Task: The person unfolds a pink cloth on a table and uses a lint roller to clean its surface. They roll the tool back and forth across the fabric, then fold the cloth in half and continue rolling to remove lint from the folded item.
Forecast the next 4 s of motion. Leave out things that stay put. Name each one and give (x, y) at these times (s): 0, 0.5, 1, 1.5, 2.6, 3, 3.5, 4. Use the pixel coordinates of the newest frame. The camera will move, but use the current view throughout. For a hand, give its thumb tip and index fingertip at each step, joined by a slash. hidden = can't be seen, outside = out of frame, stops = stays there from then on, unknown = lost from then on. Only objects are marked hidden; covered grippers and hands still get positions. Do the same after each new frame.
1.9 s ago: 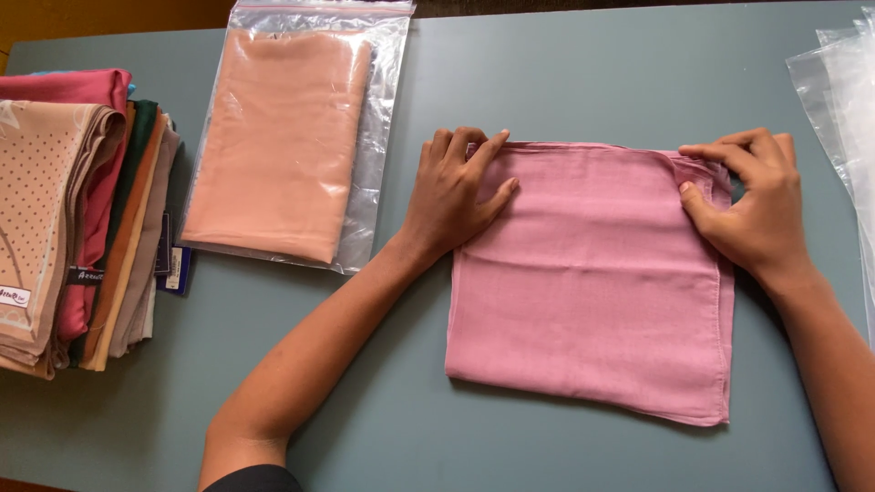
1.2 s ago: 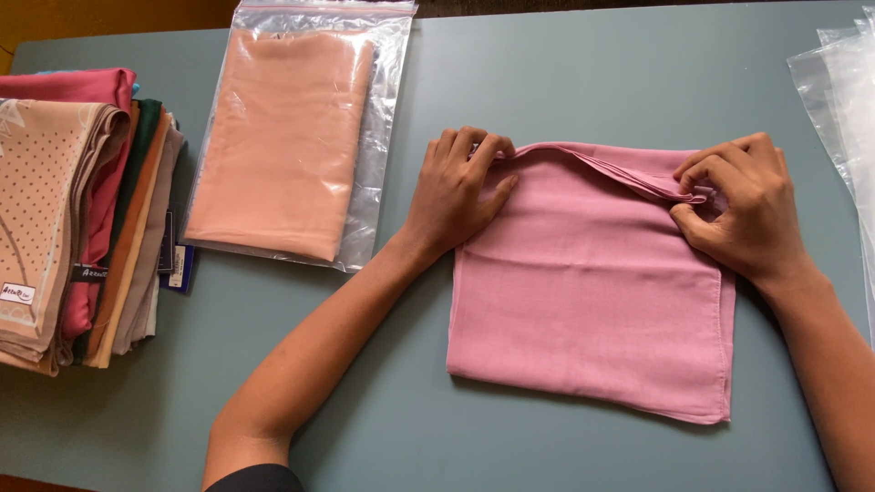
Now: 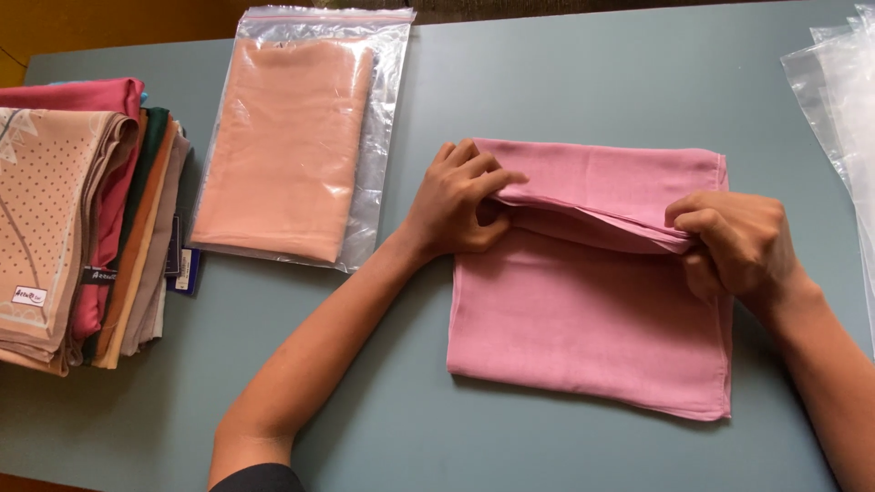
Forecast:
pink cloth: (591, 277) (592, 278) (592, 277) (592, 276) (587, 406) (579, 373) (577, 291) (577, 228)
left hand: (502, 211)/(523, 181) (491, 209)/(502, 192) (483, 225)/(503, 206) (487, 227)/(526, 198) outside (542, 308)/(526, 224) (552, 200)/(534, 114) (550, 126)/(529, 45)
right hand: (710, 233)/(688, 230) (696, 228)/(699, 220) (694, 228)/(706, 237) (694, 241)/(694, 237) outside (603, 336)/(622, 243) (582, 216)/(591, 126) (598, 146)/(610, 78)

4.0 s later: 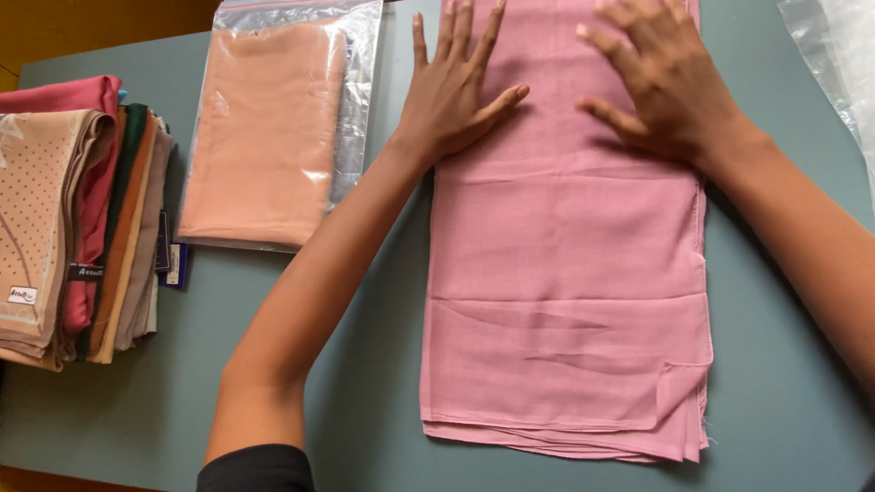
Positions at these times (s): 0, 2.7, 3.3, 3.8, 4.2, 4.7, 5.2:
white lint roller: hidden (647, 169) (498, 366) (498, 351) (505, 300) (492, 396) (494, 355)
left hand: (533, 93)/(504, 7) (495, 232)/(513, 204) (449, 199)/(483, 175) stops
right hand: (579, 108)/(587, 33) (738, 243)/(724, 198) (590, 391)/(547, 365) (589, 390)/(551, 358) (584, 368)/(546, 318) (577, 398)/(533, 372) (585, 375)/(542, 350)

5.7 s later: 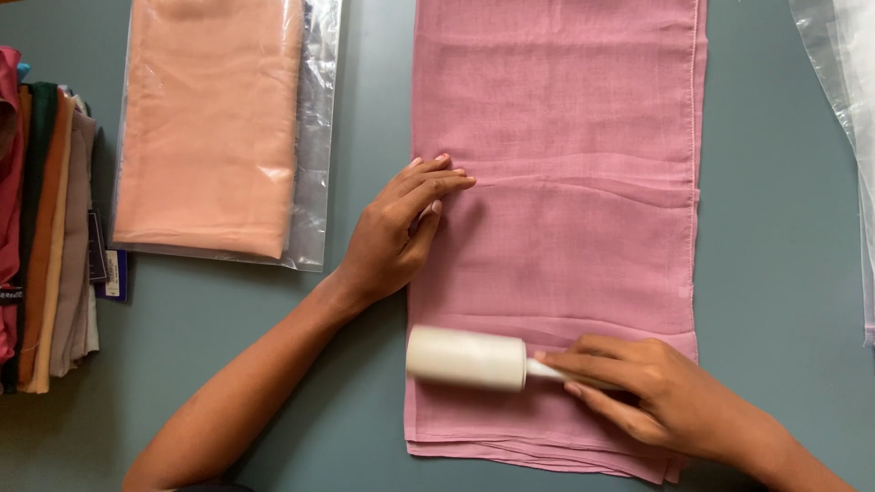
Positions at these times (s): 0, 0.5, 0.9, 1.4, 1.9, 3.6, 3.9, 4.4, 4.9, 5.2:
white lint roller: (489, 362) (490, 354) (493, 387) (518, 363) (598, 310) (579, 364) (582, 361) (614, 375) (615, 384) (608, 384)
left hand: (430, 207)/(468, 185) (433, 206)/(468, 186) (434, 208)/(470, 186) (448, 213)/(471, 189) (449, 214)/(471, 192) (537, 373)/(562, 373) (555, 401)/(564, 389) (543, 430)/(529, 408) (509, 419)/(508, 419) (501, 435)/(497, 427)
right hand: (574, 388)/(535, 355) (575, 390)/(538, 358) (586, 409)/(541, 381) (611, 392)/(570, 360) (698, 343)/(664, 310) (671, 406)/(638, 385) (678, 404)/(665, 396) (713, 422)/(715, 424) (711, 454)/(716, 444) (714, 459)/(709, 450)

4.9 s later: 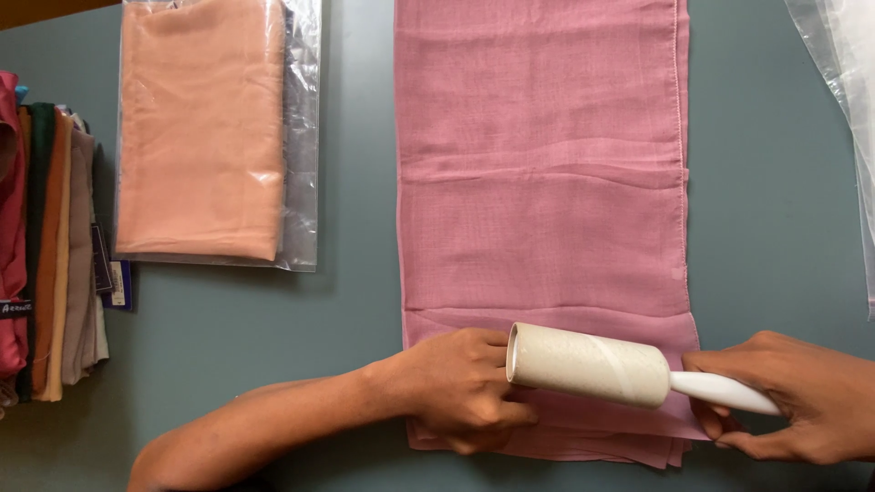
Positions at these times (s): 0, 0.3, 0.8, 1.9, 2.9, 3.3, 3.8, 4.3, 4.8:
white lint roller: (614, 370) (608, 370) (652, 236) (631, 217) (559, 282) (491, 443) (520, 436) (561, 463) (556, 384)
left hand: (505, 409)/(505, 409) (497, 425)/(493, 418) (545, 404)/(517, 393) (525, 435)/(578, 345) (469, 236)/(473, 228) (454, 210)/(456, 210) (460, 215)/(461, 209) stops
right hand: (713, 437)/(718, 427) (716, 441)/(711, 432) (727, 297)/(717, 331) (708, 261)/(706, 232) (659, 352)/(620, 321) (593, 448)/(546, 423) (620, 431)/(580, 418) (643, 435)/(619, 448) (655, 408)/(609, 392)

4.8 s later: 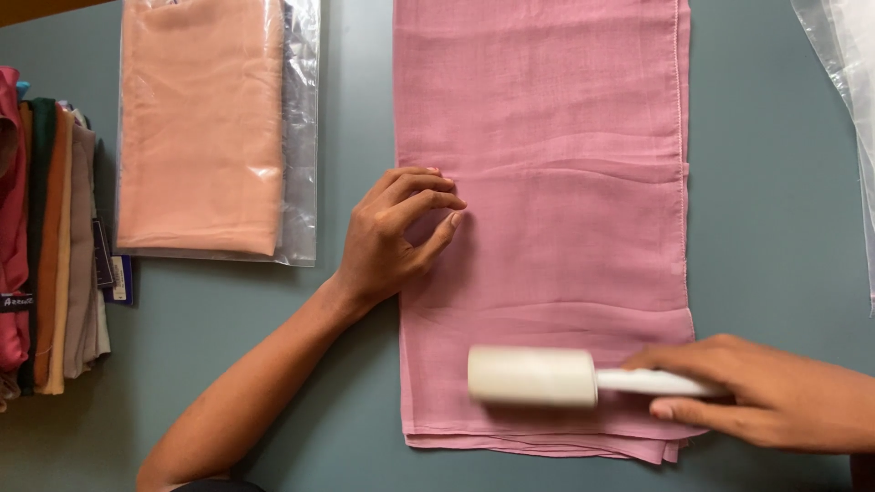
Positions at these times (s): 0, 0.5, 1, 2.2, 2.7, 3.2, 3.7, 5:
white lint roller: (555, 377) (585, 371) (626, 196) (699, 399) (684, 394) (651, 337) (631, 239) hidden
left hand: (457, 211)/(457, 206) (456, 213)/(458, 209) (456, 212)/(457, 209) (457, 216)/(460, 192) (458, 218)/(456, 174) (504, 289)/(481, 250) (538, 419)/(589, 355) (539, 427)/(590, 364)
right hand: (654, 401)/(608, 386) (762, 405)/(646, 348) (714, 254)/(693, 214) (716, 270)/(757, 301) (713, 268)/(777, 302) (718, 268)/(746, 292) (717, 212)/(752, 262) unknown

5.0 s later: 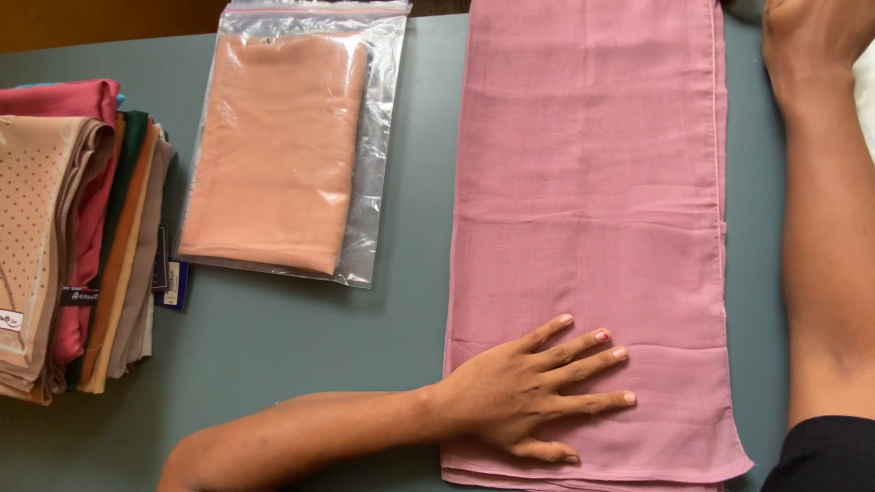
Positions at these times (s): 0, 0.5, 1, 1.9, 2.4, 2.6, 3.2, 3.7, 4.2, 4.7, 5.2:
white lint roller: hidden hidden (607, 176) (576, 50) (547, 29) (534, 126) (520, 103) (517, 36) outside outside (743, 52)
left hand: (577, 463)/(633, 403) (572, 460)/(628, 399) (569, 473)/(624, 408) (569, 474)/(622, 404) (568, 475)/(621, 404) (566, 483)/(623, 406) (565, 482)/(621, 405) stops

